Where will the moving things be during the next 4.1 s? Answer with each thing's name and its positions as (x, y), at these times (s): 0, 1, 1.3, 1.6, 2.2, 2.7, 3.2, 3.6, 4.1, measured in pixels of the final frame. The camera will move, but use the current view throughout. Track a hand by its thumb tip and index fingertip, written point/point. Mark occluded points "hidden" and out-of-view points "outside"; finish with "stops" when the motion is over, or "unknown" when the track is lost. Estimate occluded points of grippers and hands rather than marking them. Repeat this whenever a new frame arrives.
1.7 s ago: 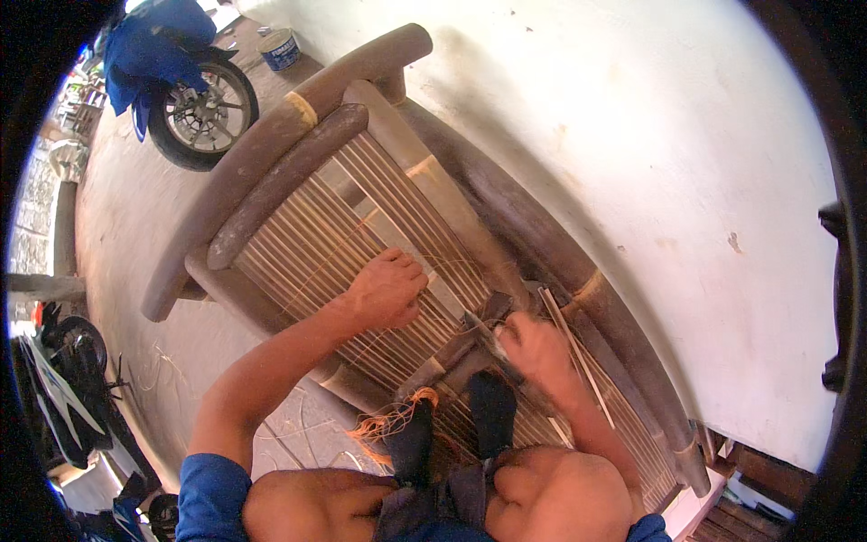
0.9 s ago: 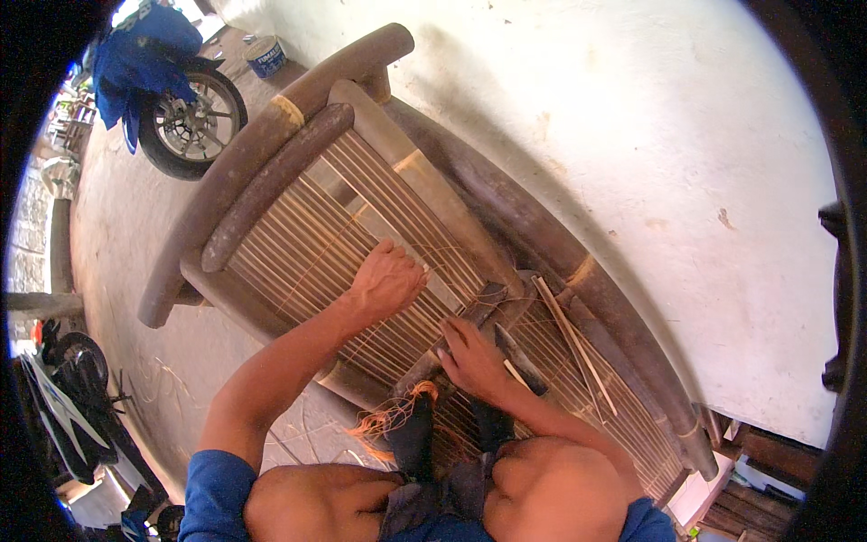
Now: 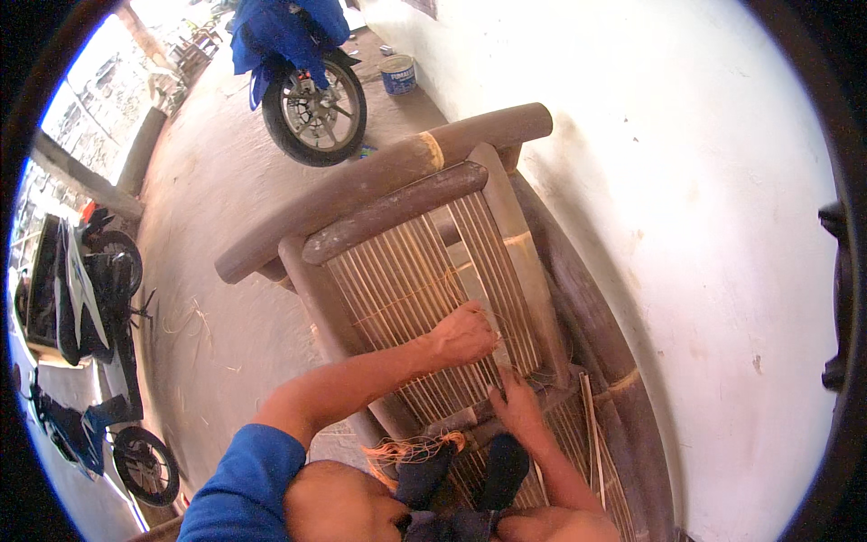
thin orange binding strand: (508, 336) (507, 333) (513, 342) (520, 341) (509, 365) (500, 351) (491, 353) (502, 394) (494, 412)
left hand: (487, 350)/(477, 346) (502, 343)/(469, 336) (511, 348)/(468, 342) (511, 346)/(472, 344) (486, 349)/(473, 340) (495, 350)/(501, 346) (476, 357)/(492, 349) (470, 351)/(494, 347) (480, 350)/(486, 349)
right hand: (491, 389)/(500, 371) (488, 359)/(484, 355) (489, 338)/(480, 346) (496, 337)/(484, 347) (515, 383)/(524, 381) (495, 348)/(486, 353) (488, 361)/(479, 362) (505, 434)/(505, 437) (497, 461)/(495, 457)

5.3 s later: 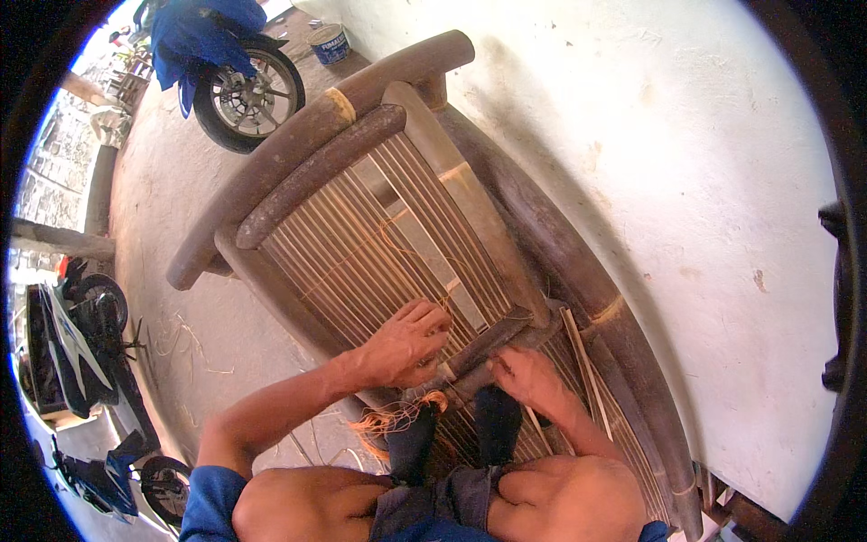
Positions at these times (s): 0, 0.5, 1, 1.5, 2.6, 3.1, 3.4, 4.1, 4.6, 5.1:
thin orange binding strand: (458, 346) (451, 319) (415, 361) (449, 332) (454, 329) (454, 331) (453, 331) (449, 328) (467, 336) (493, 321)
thin orange binding strand: (389, 233) (389, 233) (389, 233) (399, 221) (399, 216) (374, 273) (356, 283) (369, 243) stops
left hand: (438, 349)/(437, 338) (455, 374)/(460, 355) (423, 328)/(431, 295) (422, 270)/(423, 247) (420, 271)/(420, 253) (386, 391)/(371, 381) (353, 389)/(331, 378) (441, 320)/(432, 295) (463, 344)/(467, 333) (445, 287)/(458, 268)
right hand: (489, 365)/(493, 360) (460, 321)/(455, 332) (426, 404)/(439, 398) (462, 348)/(462, 355) (453, 357)/(463, 371) (456, 369)/(464, 369) (459, 359)/(463, 354) (447, 354)/(462, 361) (457, 355)/(474, 364) (519, 295)/(509, 312)

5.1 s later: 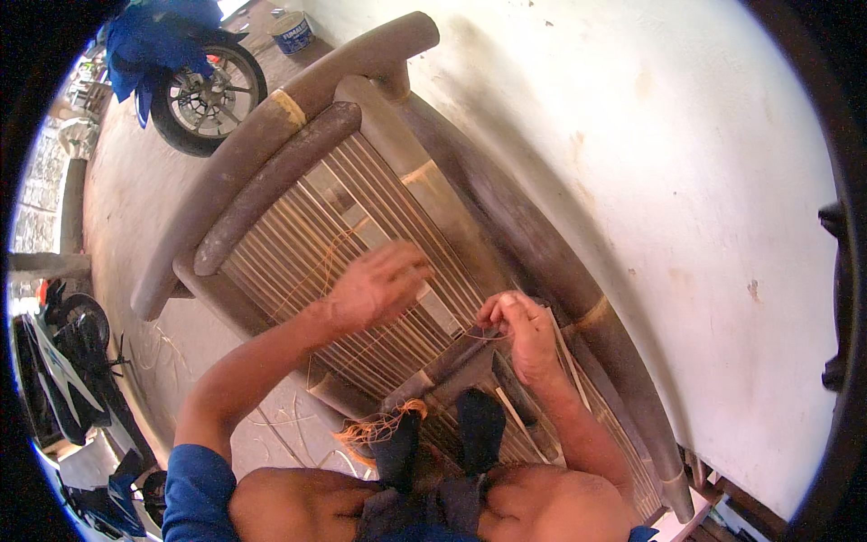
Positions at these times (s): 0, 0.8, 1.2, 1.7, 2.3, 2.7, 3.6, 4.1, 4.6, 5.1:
thin orange binding strand: (469, 331) (432, 329) (435, 330) (432, 330) (448, 331) (488, 314) (469, 242) (448, 278) (452, 305) (435, 297)
thin bamboo slat: (397, 240) (391, 241) (397, 246) (391, 257) (383, 265) (382, 262) hidden hidden hidden hidden
left hand: (416, 296)/(429, 275) (406, 284)/(412, 263) (386, 246)/(391, 225) (368, 238)/(365, 222) (420, 290)/(415, 276) (420, 290)/(406, 285) (435, 277)/(417, 281) (441, 282)/(405, 293) (425, 293)/(409, 287) (428, 301)/(432, 292)
right hand: (495, 302)/(485, 319) (452, 333)/(454, 321) (459, 329)/(457, 318) (457, 333)/(455, 325) (471, 328)/(460, 328) (535, 317)/(518, 342) (436, 316)/(436, 310) (430, 275)/(425, 292) (461, 322)/(472, 318) (429, 299)/(425, 300)

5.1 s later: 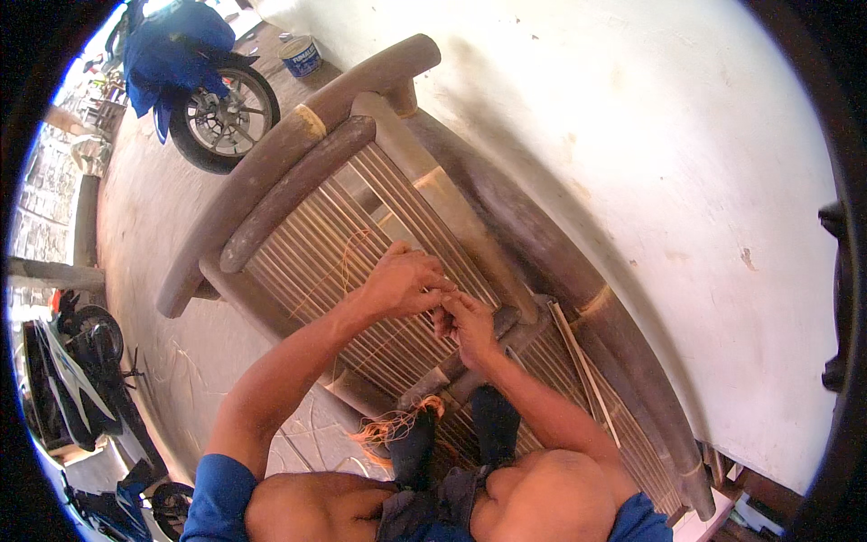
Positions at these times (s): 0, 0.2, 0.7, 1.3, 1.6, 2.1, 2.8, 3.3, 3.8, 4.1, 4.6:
thin orange binding strand: (447, 294) (441, 299) (441, 328) (451, 303) (454, 287) (446, 249) (475, 232) stops
thin orange binding strand: (345, 257) (345, 257) (345, 257) (345, 257) (345, 257) (345, 257) (373, 264) (396, 246) (418, 185) (437, 198) (434, 205)
left hand: (441, 299)/(444, 291) (435, 299)/(430, 293) (428, 290)/(424, 288) (424, 298)/(428, 287) (448, 339)/(463, 318) (408, 280)/(408, 257) (389, 289)/(380, 288) (370, 240)/(367, 219) (387, 199)/(367, 206) (393, 202)/(370, 215) (398, 215)/(374, 223)
right hand: (442, 298)/(438, 300) (438, 302)/(440, 308) (444, 376)/(456, 379) (452, 331)/(466, 351) (454, 319)/(470, 339) (500, 288)/(513, 285) (377, 250)/(368, 269) (419, 257)/(411, 271) (444, 192)/(460, 184) (383, 237)/(380, 243) (380, 217)/(374, 232)

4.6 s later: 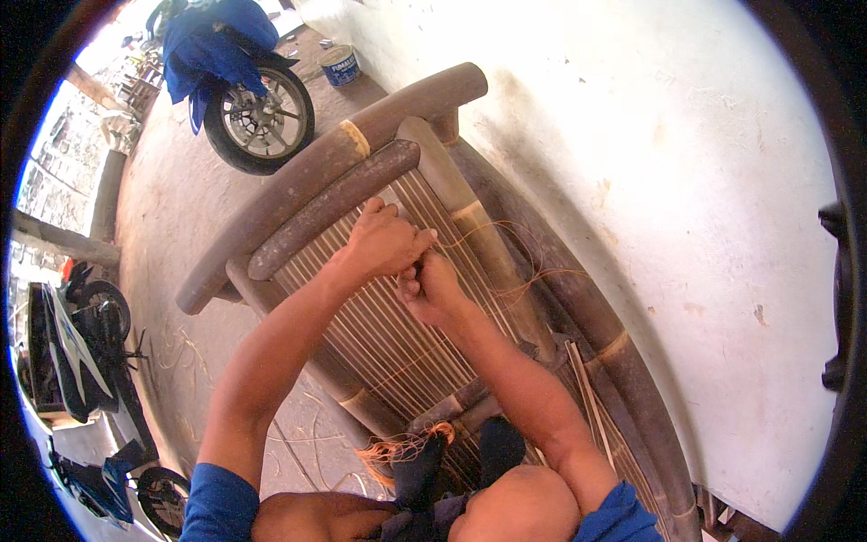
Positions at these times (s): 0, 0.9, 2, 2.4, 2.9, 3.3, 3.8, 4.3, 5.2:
thin orange binding strand: (466, 236) (431, 247) (429, 301) (452, 292) (448, 257) (453, 293) (450, 293) (444, 297) (470, 195)
thin bamboo slat: hidden hidden hidden (441, 258) (445, 261) (448, 263) (440, 267) (432, 278) (430, 278)
left hand: (431, 243)/(405, 247) (425, 243)/(418, 244) (420, 273)/(415, 242) (431, 277)/(429, 252) (442, 275)/(428, 271) (390, 246)/(413, 217) (403, 245)/(418, 219) (407, 241)/(410, 228) (427, 227)/(407, 231)
right hand: (412, 243)/(405, 256) (424, 253)/(413, 260) (460, 340)/(466, 342) (496, 289)/(506, 331) (470, 258)/(491, 298) (501, 329)/(495, 332) (487, 351)/(488, 342) (492, 344)/(489, 342) (561, 251)/(531, 239)

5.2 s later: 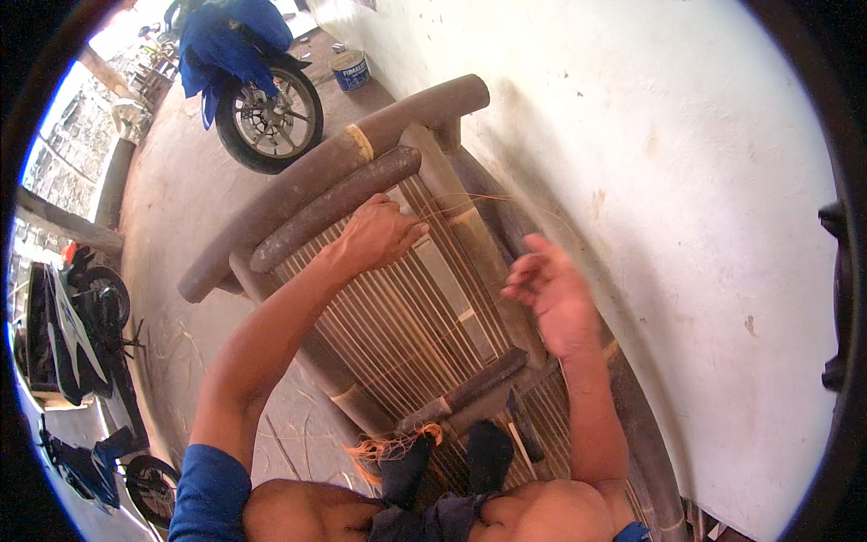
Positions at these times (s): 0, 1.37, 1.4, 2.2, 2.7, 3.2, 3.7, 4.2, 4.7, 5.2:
thin orange binding strand: (467, 202) (442, 257) (442, 255) (422, 257) (421, 255) (422, 257) (425, 258) (425, 248) (423, 267) (423, 239)
left hand: (425, 231)/(406, 234) (420, 250)/(408, 244) (420, 248)/(409, 243) (413, 260)/(426, 250) (407, 258)/(415, 252) (414, 259)/(421, 251) (417, 258)/(419, 251) (405, 263)/(410, 250) (416, 279)/(422, 240) (424, 267)/(418, 244)
right hand: (551, 257)/(524, 246) (452, 279)/(459, 283) (451, 276)/(455, 281) (418, 264)/(413, 264) (427, 262)/(417, 263) (430, 264)/(419, 262) (423, 266)/(421, 270) (429, 264)/(437, 270) (427, 293)/(433, 317) (430, 238)/(435, 267)

